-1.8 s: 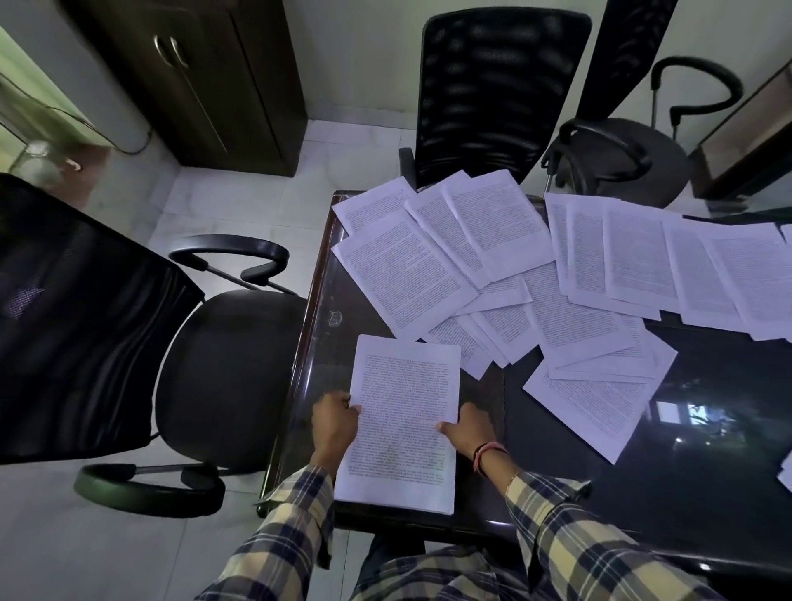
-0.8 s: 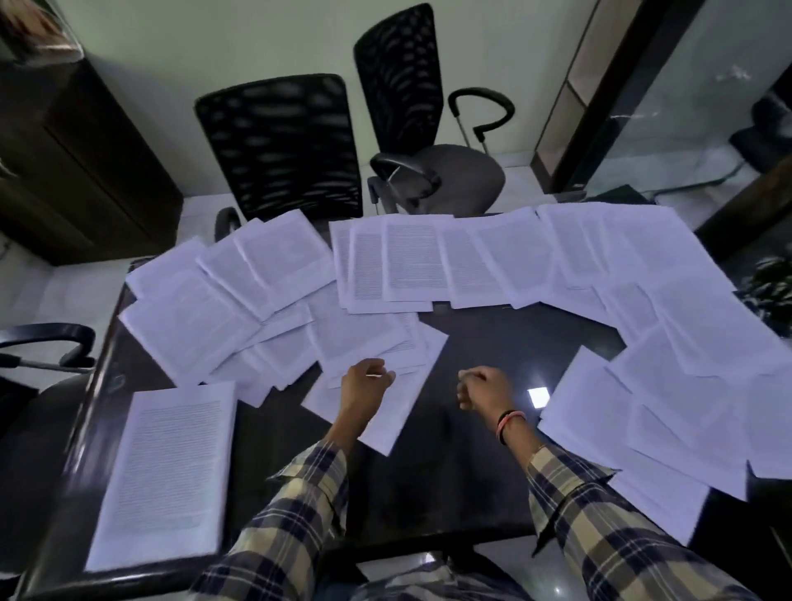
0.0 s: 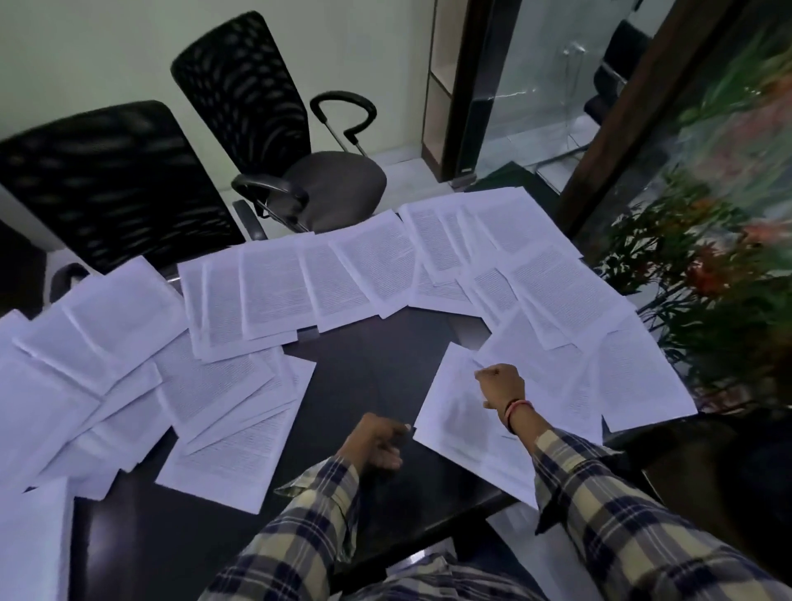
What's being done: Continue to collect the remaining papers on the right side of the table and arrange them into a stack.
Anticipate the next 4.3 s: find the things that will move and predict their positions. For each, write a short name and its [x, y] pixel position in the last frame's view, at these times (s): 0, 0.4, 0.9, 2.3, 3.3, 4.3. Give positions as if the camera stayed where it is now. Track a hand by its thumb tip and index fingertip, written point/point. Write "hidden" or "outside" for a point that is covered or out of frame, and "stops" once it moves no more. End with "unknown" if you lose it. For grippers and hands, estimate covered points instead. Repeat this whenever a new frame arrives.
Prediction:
large bundle of printed sheets: [526, 390] [504, 401] [483, 405] [487, 400] [392, 391] [402, 372]
left hand: [409, 434]/[399, 447] [452, 394]/[429, 406] [464, 376]/[444, 374] [489, 380]/[462, 387] [393, 366]/[389, 363] [407, 342]/[403, 336]
right hand: [481, 379]/[483, 390] [552, 368]/[589, 359] [528, 402]/[526, 361] [552, 359]/[573, 339] [515, 371]/[532, 343] [550, 269]/[551, 263]

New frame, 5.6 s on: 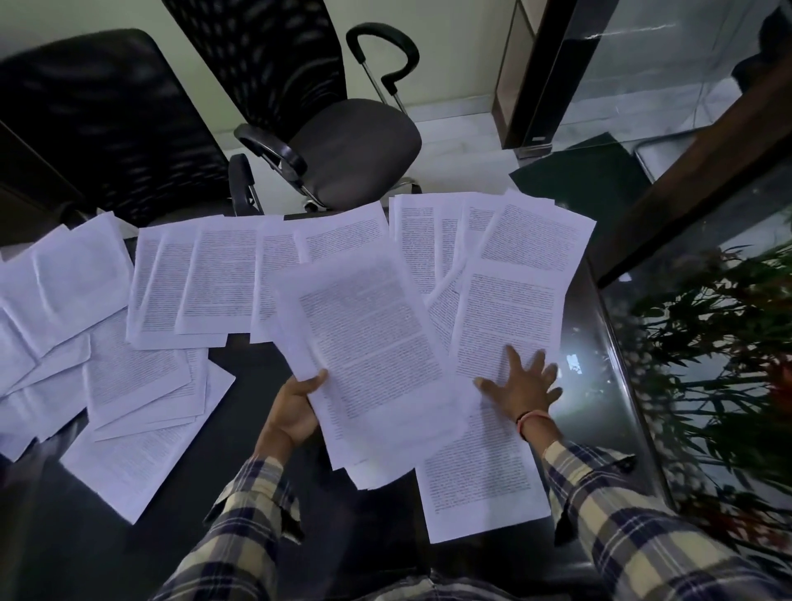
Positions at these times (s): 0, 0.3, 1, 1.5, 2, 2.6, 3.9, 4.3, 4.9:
large bundle of printed sheets: [369, 359] [406, 362] [485, 332] [460, 388] [455, 412] [385, 433] [376, 408] [426, 320] [491, 276]
left hand: [328, 377]/[338, 364] [383, 347]/[382, 343] [451, 325]/[423, 310] [423, 400]/[408, 398] [435, 414]/[406, 419] [346, 454]/[348, 436] [349, 385]/[330, 380] [387, 313]/[378, 299] [422, 254]/[393, 253]
right hand: [474, 380]/[508, 350] [504, 341]/[503, 362] [504, 335]/[526, 338] [489, 381]/[501, 369] [465, 420]/[498, 395] [466, 378]/[465, 387] [409, 393]/[404, 370] [464, 313]/[464, 303] [532, 259]/[570, 282]

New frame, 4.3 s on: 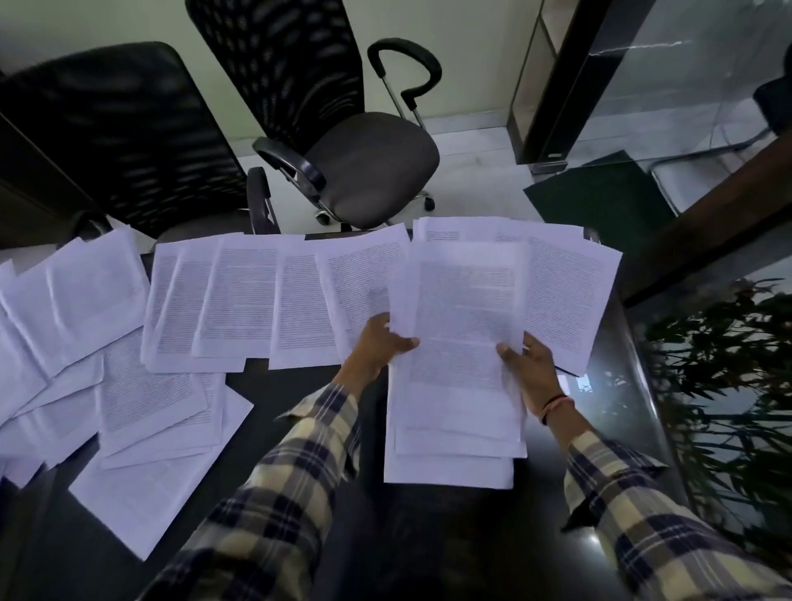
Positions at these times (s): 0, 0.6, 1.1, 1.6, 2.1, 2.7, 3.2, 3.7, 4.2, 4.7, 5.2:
large bundle of printed sheets: [458, 353] [521, 305] [462, 317] [403, 380] [377, 339] [364, 357] [226, 344] [145, 396] [155, 397] [145, 424] [115, 448]
left hand: [419, 344]/[408, 328] [451, 281]/[420, 278] [440, 324]/[410, 311] [387, 396]/[375, 383] [342, 349]/[327, 347] [337, 372]/[322, 365] [198, 389]/[181, 358] [106, 433]/[107, 387] [120, 430]/[121, 389] [102, 414]/[102, 386] [42, 408]/[64, 426]
right hand: [498, 347]/[497, 335] [564, 289]/[601, 312] [476, 339]/[515, 314] [420, 383]/[439, 379] [410, 326]/[418, 322] [387, 375]/[401, 361] [285, 382]/[288, 361] [195, 428]/[202, 410] [173, 443]/[211, 404] [159, 433]/[187, 385] [154, 412]/[168, 399]

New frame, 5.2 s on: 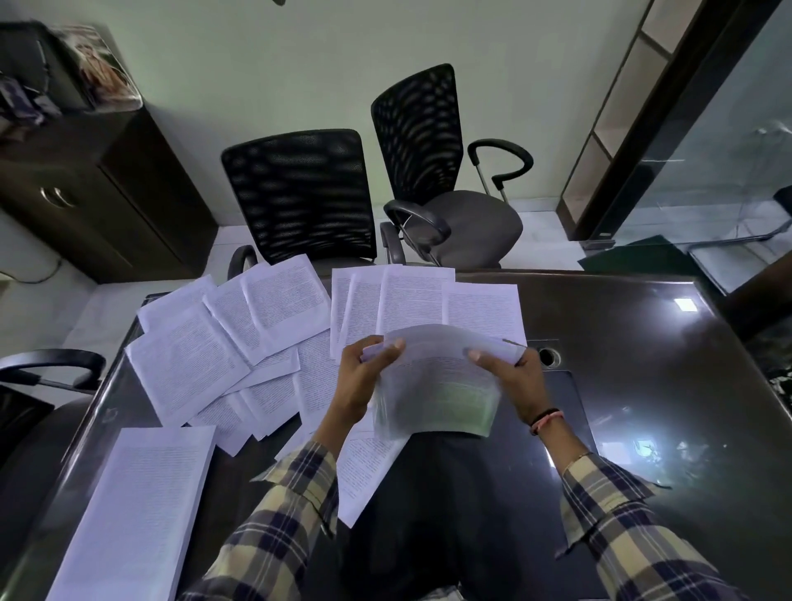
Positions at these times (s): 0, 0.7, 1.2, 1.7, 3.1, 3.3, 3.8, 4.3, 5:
large bundle of printed sheets: [439, 379] [442, 388] [445, 368] [447, 398] [461, 401] [450, 382] [462, 394] [464, 387] [329, 417]
left hand: [401, 341]/[398, 362] [428, 354]/[416, 354] [388, 354]/[385, 350] [397, 408]/[396, 398] [410, 391]/[409, 378] [409, 364]/[393, 344] [433, 388]/[427, 378] [437, 380]/[431, 367] [274, 404]/[281, 403]
right hand: [472, 353]/[469, 349] [466, 373]/[469, 371] [513, 388]/[516, 380] [499, 409]/[499, 394] [470, 392]/[454, 379] [471, 372]/[481, 380] [488, 400]/[490, 386] [492, 394]/[491, 382] [353, 399]/[346, 389]

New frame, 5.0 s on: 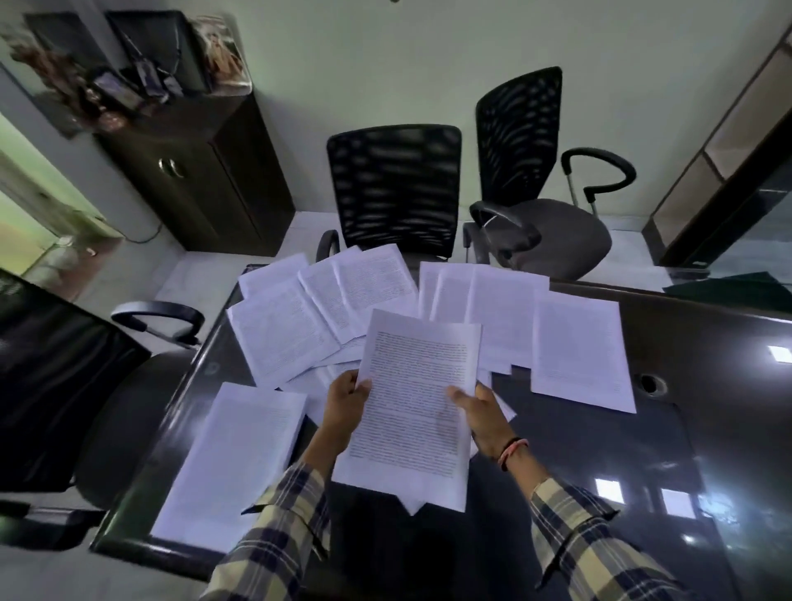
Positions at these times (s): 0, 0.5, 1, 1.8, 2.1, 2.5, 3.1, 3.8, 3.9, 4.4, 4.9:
large bundle of printed sheets: [411, 406] [264, 458] [255, 473] [294, 485] [270, 466] stops
small bundle of printed sheets: [514, 322] [514, 322] [514, 322] [514, 322] [514, 322] [514, 322] [498, 323] [499, 332] [499, 338] [479, 349] [455, 357]
left hand: [367, 384]/[374, 384] [209, 432]/[211, 433] [200, 454]/[199, 457] [247, 467]/[240, 463] [311, 432]/[299, 421] [441, 402]/[428, 397] [445, 325]/[414, 322] [457, 346]/[449, 333] [466, 357]/[453, 348] [464, 352]/[456, 345] [415, 366]/[391, 361]
right hand: [448, 391]/[440, 381] [280, 455]/[281, 449] [266, 467]/[276, 464] [318, 475]/[335, 477] [391, 453]/[401, 466] [500, 424]/[503, 437] [570, 364]/[590, 371] [523, 345]/[560, 349] [518, 347]/[551, 349] [493, 371]/[514, 355] [469, 364]/[494, 352]

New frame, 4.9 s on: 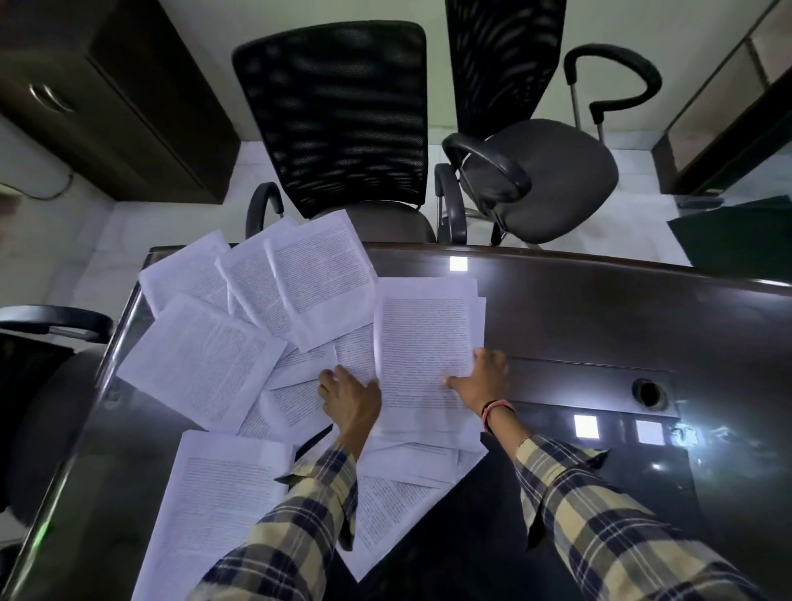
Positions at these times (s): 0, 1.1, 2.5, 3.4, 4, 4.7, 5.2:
small bundle of printed sheets: [427, 359] [443, 385] [592, 472] [538, 515] [596, 405] [558, 414] [567, 460]
left hand: [374, 384]/[345, 376] [387, 423]/[362, 400] [434, 549]/[415, 512] [515, 544]/[492, 507] [552, 463]/[526, 420] [532, 458]/[513, 430] [568, 472]/[539, 449]
right hand: [442, 380]/[474, 358] [466, 419]/[484, 400] [603, 546]/[614, 539] [578, 563]/[584, 538] [646, 484]/[647, 466] [601, 476]/[620, 469] [620, 478]/[620, 453]

